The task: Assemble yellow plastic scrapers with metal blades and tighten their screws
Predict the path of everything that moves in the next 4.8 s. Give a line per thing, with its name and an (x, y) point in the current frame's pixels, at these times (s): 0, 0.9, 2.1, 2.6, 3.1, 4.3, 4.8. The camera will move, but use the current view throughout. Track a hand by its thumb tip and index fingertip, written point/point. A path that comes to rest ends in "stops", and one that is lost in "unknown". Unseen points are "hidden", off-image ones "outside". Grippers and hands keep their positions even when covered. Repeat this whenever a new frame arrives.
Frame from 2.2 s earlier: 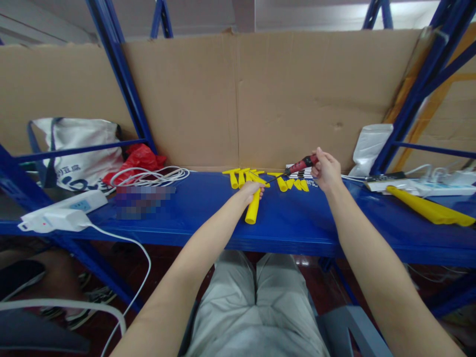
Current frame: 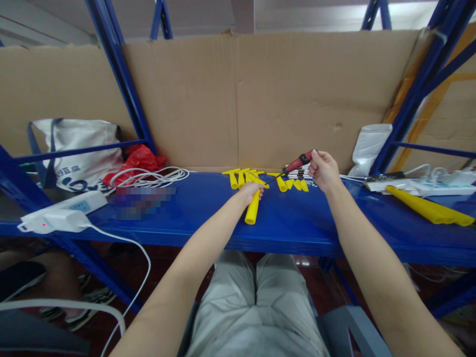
red and black screwdriver: (300, 161) (303, 164) (277, 194) stops
yellow plastic scraper: (254, 201) (254, 202) (256, 198) (254, 191) (268, 182) stops
left hand: (265, 186)/(264, 185) (265, 185)/(265, 184) (263, 183)/(264, 179) (260, 184)/(266, 167) (265, 191)/(278, 181) stops
right hand: (310, 149)/(316, 155) (311, 148)/(321, 158) (285, 191)/(288, 194) (315, 181)/(310, 177) (314, 188)/(311, 182) stops

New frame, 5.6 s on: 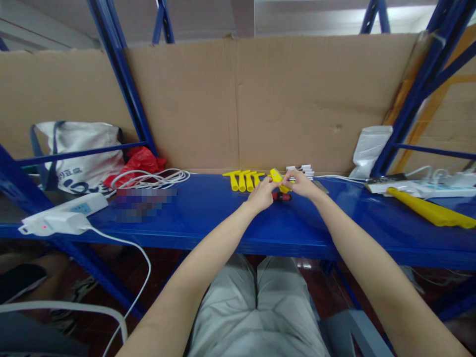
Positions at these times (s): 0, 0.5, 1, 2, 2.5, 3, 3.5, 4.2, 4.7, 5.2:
yellow plastic scraper: (274, 181) (274, 181) (274, 181) (271, 181) (267, 180) (259, 195) (261, 197) (264, 198) (267, 202) (266, 202)
left hand: (268, 192)/(282, 184) (268, 191)/(281, 186) (268, 191)/(282, 184) (265, 191)/(279, 181) (264, 189)/(279, 175) (266, 186)/(264, 167) (269, 188)/(266, 171) (276, 190)/(277, 174) (279, 196)/(281, 180) (279, 196)/(280, 180)
right hand: (283, 182)/(284, 184) (284, 184)/(283, 187) (282, 183)/(282, 185) (283, 182)/(284, 185) (298, 174)/(294, 176) (317, 191)/(313, 187) (317, 191)/(313, 189) (300, 177)/(301, 175) (280, 179)/(286, 177) (279, 179)/(284, 179)

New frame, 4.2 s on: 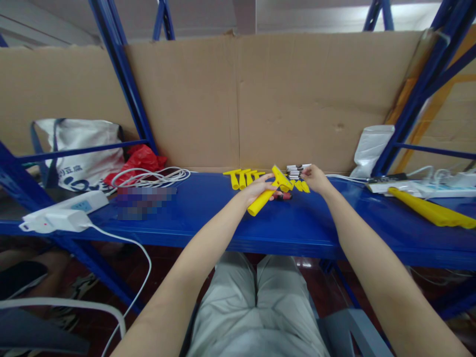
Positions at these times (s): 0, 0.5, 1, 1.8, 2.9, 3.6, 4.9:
red and black screwdriver: (280, 195) (280, 195) (280, 195) (280, 195) (280, 195) (280, 195) (286, 178)
left hand: (276, 189)/(277, 173) (280, 195)/(282, 179) (279, 195)/(281, 179) (281, 193)/(282, 177) (281, 189)/(281, 171) (282, 189)/(281, 172) (259, 180)/(255, 171)
right hand: (301, 176)/(302, 174) (281, 178)/(287, 176) (280, 178)/(285, 178) (280, 173)/(285, 177) (281, 170)/(282, 176) (279, 171)/(280, 175) (289, 169)/(296, 176)

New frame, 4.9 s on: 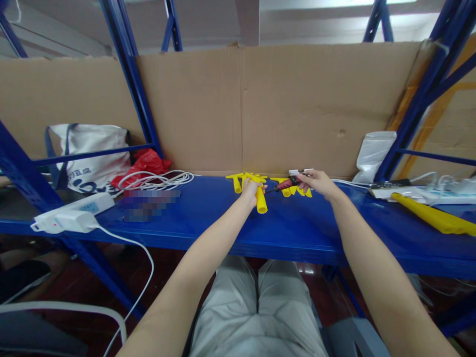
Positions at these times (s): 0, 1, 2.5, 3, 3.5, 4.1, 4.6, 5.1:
red and black screwdriver: (289, 183) (309, 169) (308, 170) (306, 165) stops
left hand: (261, 184)/(258, 175) (270, 197)/(270, 184) (272, 196)/(270, 184) (269, 197)/(269, 186) stops
right hand: (292, 174)/(298, 180) (324, 152)/(318, 161) (321, 154)/(319, 163) (319, 151)/(314, 161) (318, 153)/(322, 164) stops

